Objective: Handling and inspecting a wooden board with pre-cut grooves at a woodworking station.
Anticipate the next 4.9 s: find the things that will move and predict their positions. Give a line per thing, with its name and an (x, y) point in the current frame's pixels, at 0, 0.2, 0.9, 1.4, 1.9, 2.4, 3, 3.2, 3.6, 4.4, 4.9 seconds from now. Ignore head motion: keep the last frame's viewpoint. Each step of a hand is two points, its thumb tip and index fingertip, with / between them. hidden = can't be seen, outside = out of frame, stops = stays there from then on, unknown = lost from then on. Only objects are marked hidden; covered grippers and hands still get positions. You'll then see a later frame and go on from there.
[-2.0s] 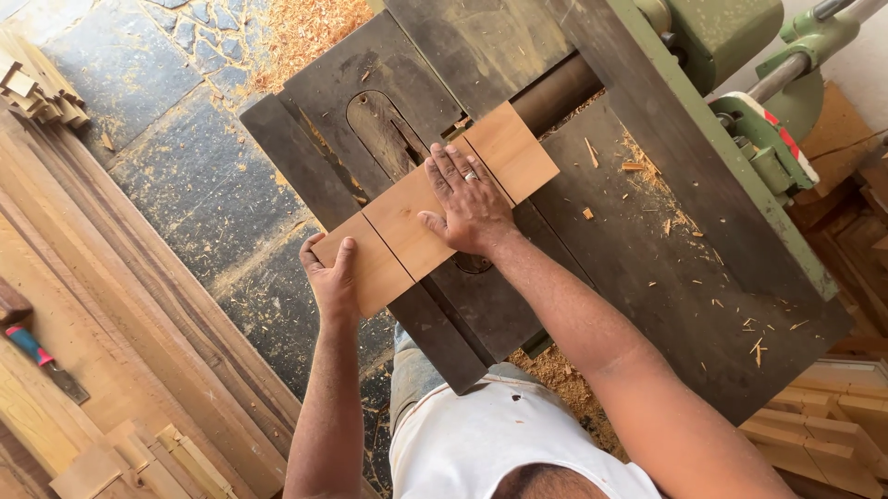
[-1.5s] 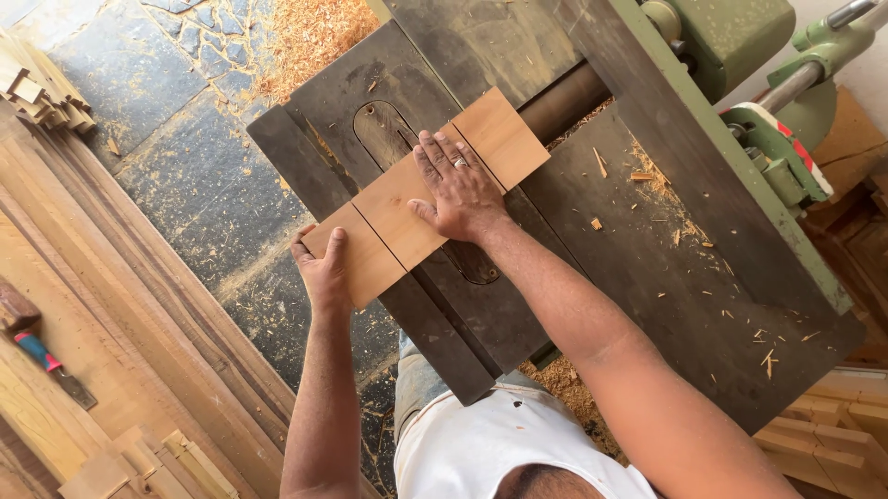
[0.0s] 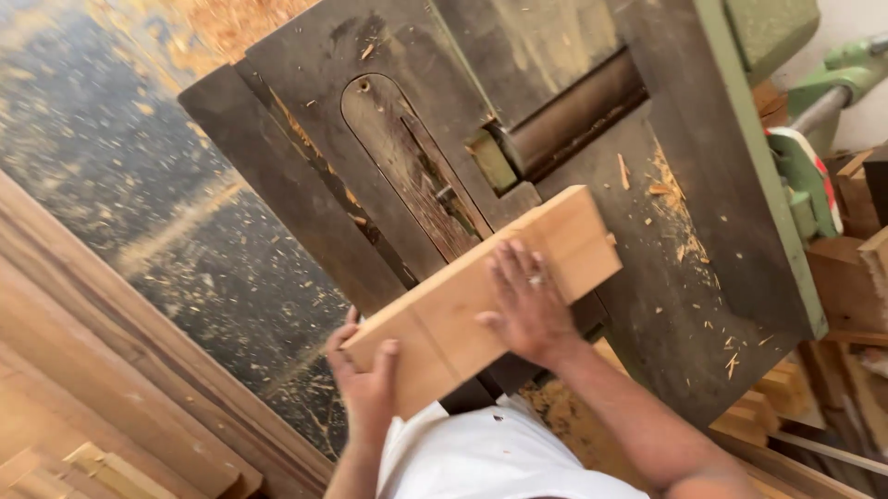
light wooden board with grooves: (481, 301) (491, 282) (473, 247) (479, 247) (467, 232) (449, 206) (427, 170) (401, 138) (403, 248) (481, 318) (461, 275)
left hand: (390, 343)/(356, 327) (409, 333)/(373, 317) (392, 309)/(348, 290) (377, 290)/(338, 273) (355, 271)/(317, 255) (335, 248)/(296, 234) (307, 216)/(268, 200) (279, 196)/(239, 184) (363, 391)/(358, 380) (374, 344)/(340, 340) (340, 288)/(327, 297)
right hand: (479, 321)/(493, 260) (495, 296)/(501, 246) (473, 270)/(482, 212) (464, 262)/(476, 196) (447, 250)/(463, 183) (430, 224)/(444, 154) (404, 185)/(414, 111) (375, 155)/(381, 75) (354, 294)/(359, 198) (484, 318)/(502, 259) (457, 275)/(480, 207)

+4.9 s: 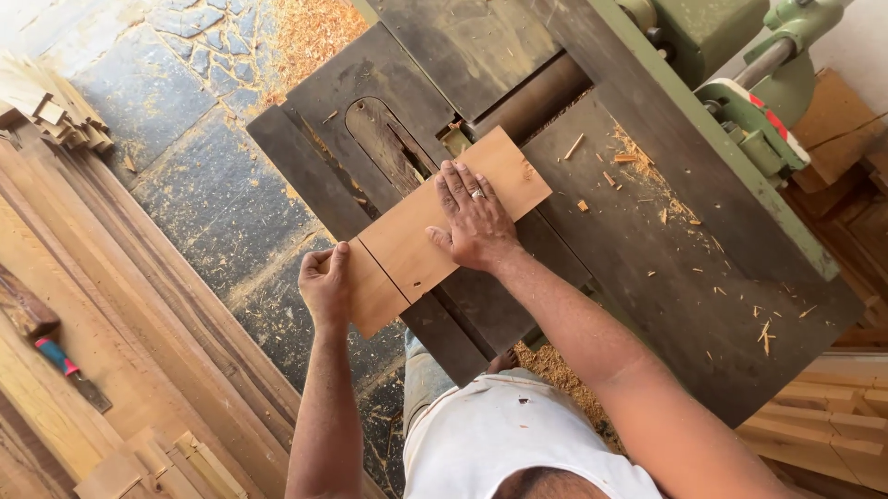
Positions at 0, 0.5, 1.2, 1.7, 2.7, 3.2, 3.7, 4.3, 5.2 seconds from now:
light wooden board with grooves: (438, 233) (420, 212) (409, 195) (409, 200) (396, 177) (378, 160) (415, 282) (441, 224) (436, 206)
left hand: (343, 244)/(338, 257) (328, 226)/(324, 240) (315, 207)/(309, 223) (317, 211)/(312, 226) (301, 190)/(297, 206) (286, 184)/(284, 201) (329, 306)/(301, 297) (370, 251)/(335, 239) (342, 225)/(336, 229)
right hand: (431, 229)/(442, 171) (415, 207)/(425, 152) (402, 190)/(411, 134) (403, 193)/(412, 135) (386, 171)/(393, 115) (364, 153)/(368, 95) (411, 283)/(431, 227) (456, 243)/(462, 191) (421, 204)/(427, 148)

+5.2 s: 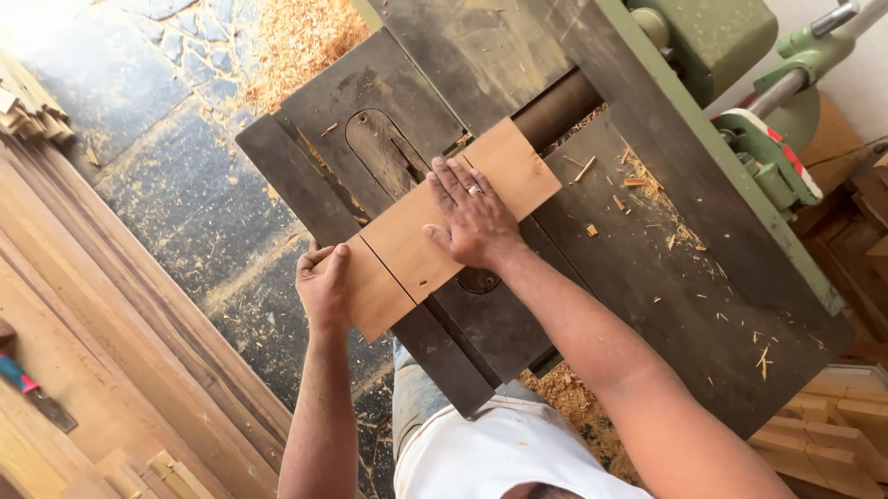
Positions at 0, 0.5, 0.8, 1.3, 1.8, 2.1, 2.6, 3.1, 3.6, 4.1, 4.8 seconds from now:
light wooden board with grooves: (443, 229) (426, 205) (416, 193) (392, 166) (437, 304) (474, 267) (456, 230) (453, 227) (456, 224) (443, 208) (424, 182)
left hand: (342, 247)/(334, 250) (323, 224)/(316, 228) (314, 212)/(307, 218) (290, 192)/(283, 201) (341, 325)/(332, 324) (394, 298)/(380, 295) (383, 269)/(365, 261) (372, 252)/(356, 253) (355, 240)/(344, 245) (343, 226)/(331, 233) (320, 200)/(311, 209)
right hand: (428, 227)/(435, 169) (410, 203)/(416, 146) (398, 189)/(404, 132) (373, 162)/(374, 103) (427, 309)/(445, 254) (473, 275)/(478, 233) (458, 248)/(466, 203) (445, 234)/(453, 184) (432, 226)/(440, 173) (420, 208)/(426, 156) (398, 182)/(403, 128)

